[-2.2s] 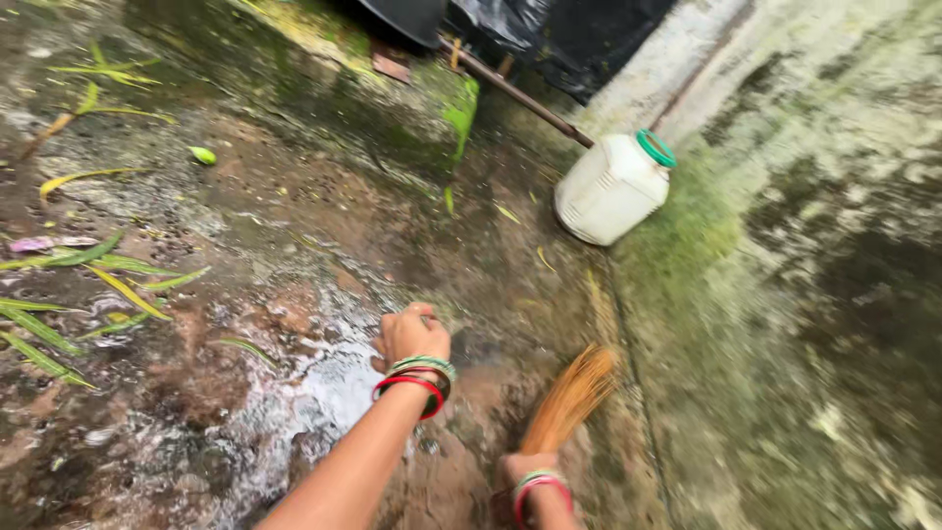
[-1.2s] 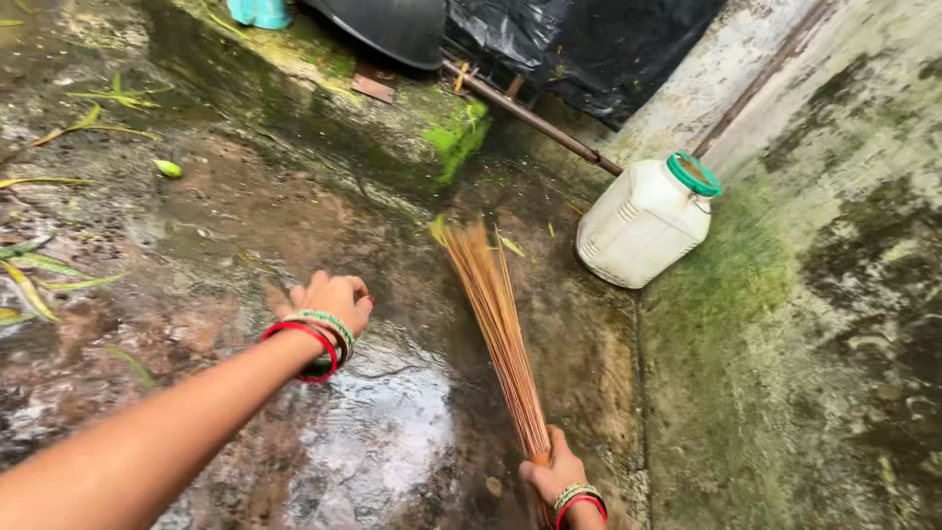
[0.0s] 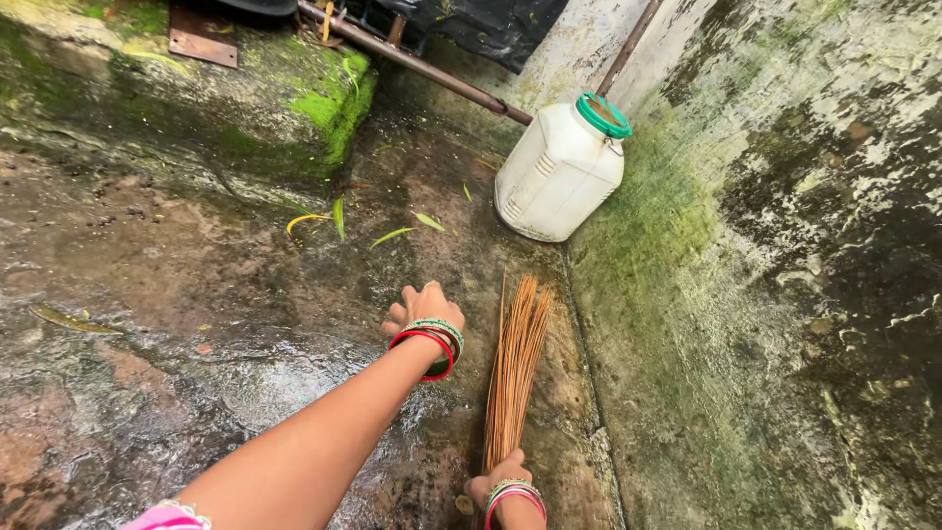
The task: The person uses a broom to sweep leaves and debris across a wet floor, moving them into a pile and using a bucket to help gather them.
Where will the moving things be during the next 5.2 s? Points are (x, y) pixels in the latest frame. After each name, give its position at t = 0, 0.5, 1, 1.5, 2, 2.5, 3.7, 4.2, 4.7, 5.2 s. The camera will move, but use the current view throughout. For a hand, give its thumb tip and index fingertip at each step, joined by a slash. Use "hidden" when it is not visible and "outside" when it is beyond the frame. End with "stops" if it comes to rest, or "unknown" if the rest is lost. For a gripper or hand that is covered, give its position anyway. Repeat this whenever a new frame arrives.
brown stick broom: (512, 380) (501, 375) (562, 324) (561, 338) (569, 336) (497, 312) (480, 283) (473, 281) (455, 248) (480, 214)
left hand: (451, 308)/(437, 297) (452, 307)/(441, 296) (473, 307)/(465, 296) (425, 285)/(423, 275) (413, 281)/(413, 274) (419, 281)/(418, 274) (381, 268)/(381, 260) (362, 245)/(358, 240) (405, 205)/(401, 201) (444, 185)/(437, 185)
right hand: (474, 487)/(517, 463) (466, 468)/(515, 441) (592, 426)/(611, 381) (558, 413)/(580, 397) (570, 411)/(591, 391) (568, 429)/(575, 371) (502, 388)/(523, 350) (457, 353)/(486, 326) (476, 333)/(490, 308) (489, 288)/(508, 268)

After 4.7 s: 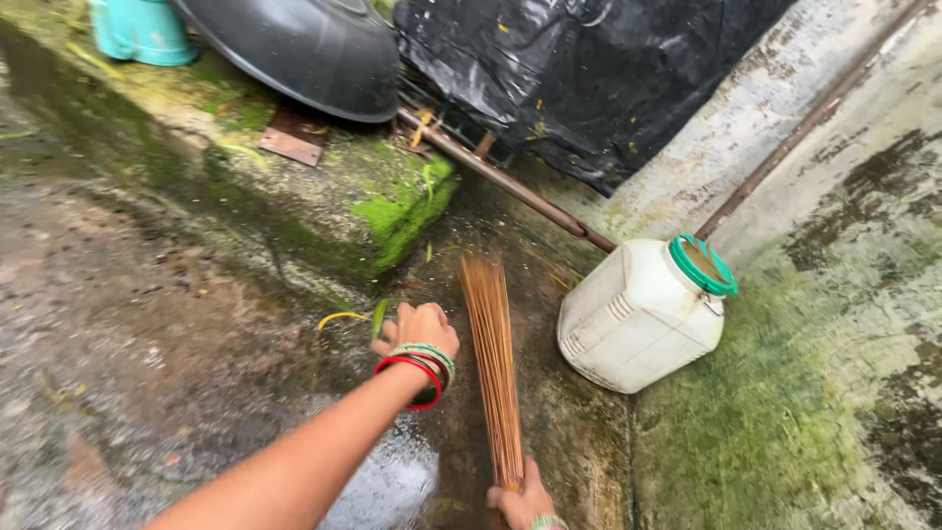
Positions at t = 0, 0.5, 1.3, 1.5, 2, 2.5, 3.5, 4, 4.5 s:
brown stick broom: (496, 375) (535, 344) (535, 303) (533, 304) (531, 298) (530, 278) (513, 289) (487, 294) (483, 297)
left hand: (447, 333)/(444, 325) (501, 310)/(493, 306) (468, 270)/(463, 266) (469, 268)/(462, 265) (465, 266)/(461, 266) (459, 260)/(454, 262) (454, 253)/(450, 254) (446, 245)/(443, 248) (440, 250)/(438, 247)
right hand: (493, 496)/(519, 462) (524, 444)/(553, 420) (499, 331)/(529, 337) (500, 328)/(505, 340) (499, 333)/(518, 333) (504, 286)/(497, 297) (501, 343)/(523, 337) (521, 372)/(531, 340) (487, 364)/(509, 340)

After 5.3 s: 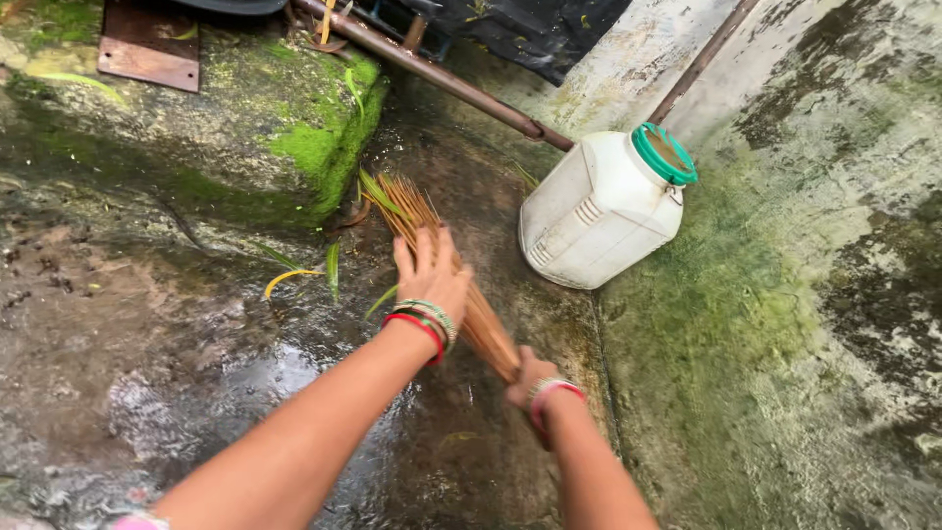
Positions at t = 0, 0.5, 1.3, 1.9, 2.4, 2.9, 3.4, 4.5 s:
brown stick broom: (471, 312) (467, 273) (440, 272) (483, 259) (468, 326) (471, 297) (441, 268) (491, 354)
left hand: (458, 287)/(459, 272) (386, 285)/(390, 252) (395, 277)/(399, 251) (399, 278)/(402, 252) (391, 281)/(394, 256) (388, 296)/(392, 271) (293, 304)/(293, 271) (287, 331)/(302, 309)
right hand: (513, 390)/(521, 352) (506, 382)/(524, 349) (498, 362)/(498, 313) (484, 333)/(507, 306) (546, 410)/(539, 360) (462, 368)/(493, 356) (425, 332)/(447, 327) (502, 457)/(526, 424)

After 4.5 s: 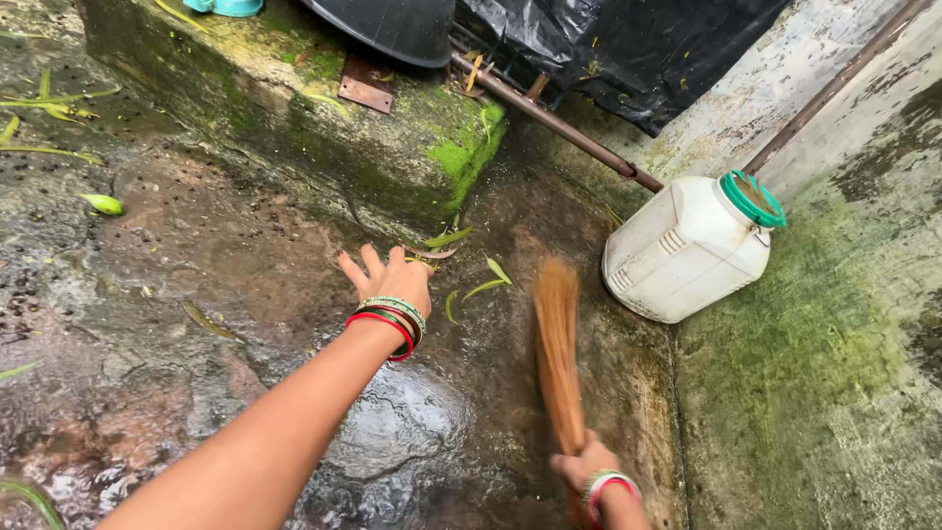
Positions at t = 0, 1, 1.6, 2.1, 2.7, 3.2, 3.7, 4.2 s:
brown stick broom: (558, 368) (532, 320) (579, 357) (537, 345) (472, 357) (187, 281) (317, 352) (259, 385)
left hand: (413, 295)/(424, 282) (390, 298)/(412, 287) (433, 303)/(431, 287) (409, 293)/(421, 279) (395, 291)/(404, 276) (299, 239)/(301, 224) (277, 257)/(273, 244) (262, 272)/(267, 258)
right hand: (558, 465)/(581, 441) (568, 421)/(583, 365) (653, 472)/(661, 415) (600, 469)/(608, 418) (438, 425)/(471, 417) (106, 433)/(196, 372) (321, 457)/(354, 391) (260, 466)/(297, 403)

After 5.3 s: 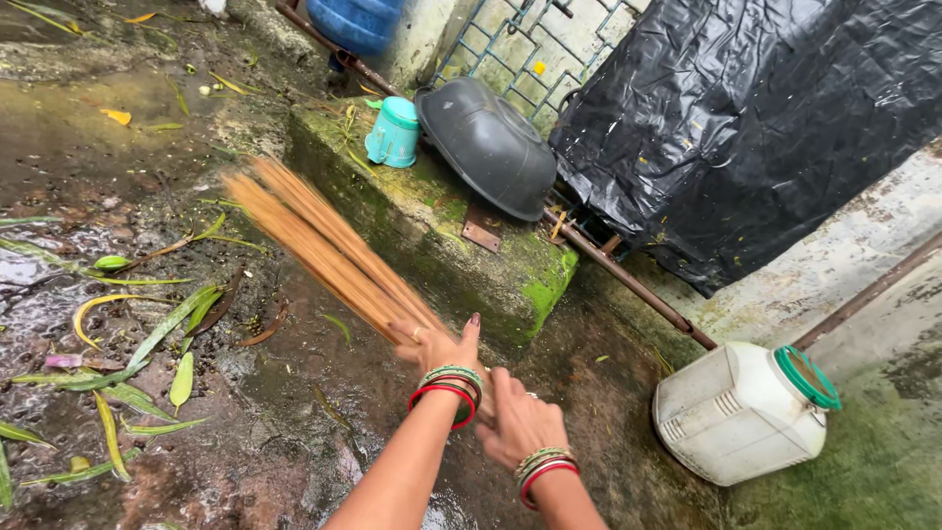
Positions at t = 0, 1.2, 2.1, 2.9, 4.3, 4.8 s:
brown stick broom: (361, 277) (383, 201) (237, 214) (137, 206) (503, 274) (487, 237)
black plastic basin: (487, 147) (480, 166) (355, 124) (119, 258) stops
left hand: (474, 321)/(381, 323) (416, 263)/(360, 224) (295, 278)/(201, 237) (230, 279)/(88, 242) (454, 308)/(452, 291) (480, 307)/(461, 309)
right hand: (482, 430)/(501, 383) (493, 210)/(484, 203) (387, 178)/(392, 157) (239, 325)/(224, 312) (463, 271)/(484, 293) (470, 255)/(469, 252)

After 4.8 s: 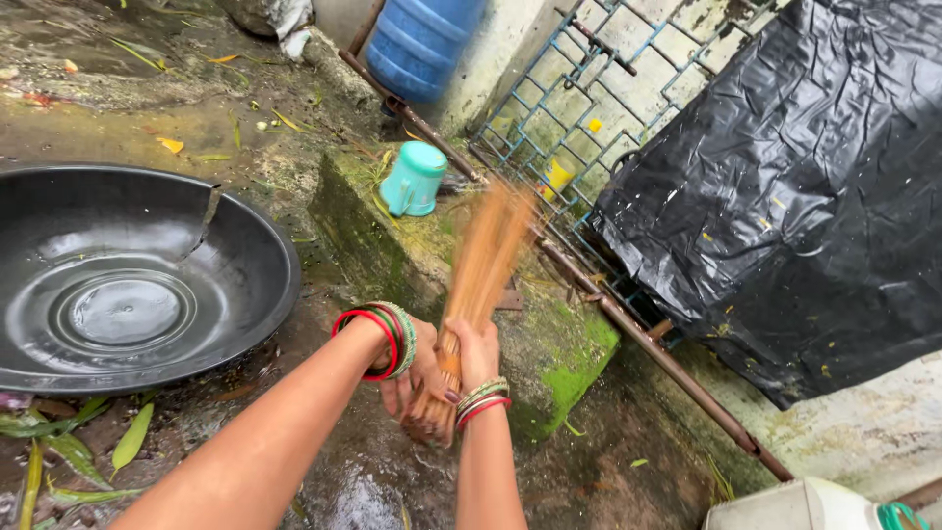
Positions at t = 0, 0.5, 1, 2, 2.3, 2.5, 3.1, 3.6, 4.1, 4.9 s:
brown stick broom: (473, 302) (501, 324) (489, 323) (482, 318) (480, 318) (493, 354) (479, 337) (508, 343) (519, 201) (454, 206)
rusty metal plate: (508, 296) (508, 296) (508, 296) (508, 296) (508, 296) (508, 296) (508, 296) (508, 296) (497, 279) (485, 258)
left hand: (444, 401)/(428, 395) (460, 374)/(438, 388) (441, 323)/(416, 351) (422, 301)/(406, 318) (429, 304)/(411, 319) (440, 308)/(422, 323) (440, 308)/(419, 323) (449, 321)/(422, 341) (471, 292)/(450, 282) (437, 284)/(407, 254)
right hand: (452, 322)/(457, 315) (486, 328)/(476, 337) (472, 325)/(462, 336) (467, 336)/(469, 340) (456, 342)/(468, 344) (455, 341)/(482, 354) (465, 372)/(475, 361) (469, 353)/(480, 348) (488, 274)/(470, 265) (481, 275)/(501, 275)

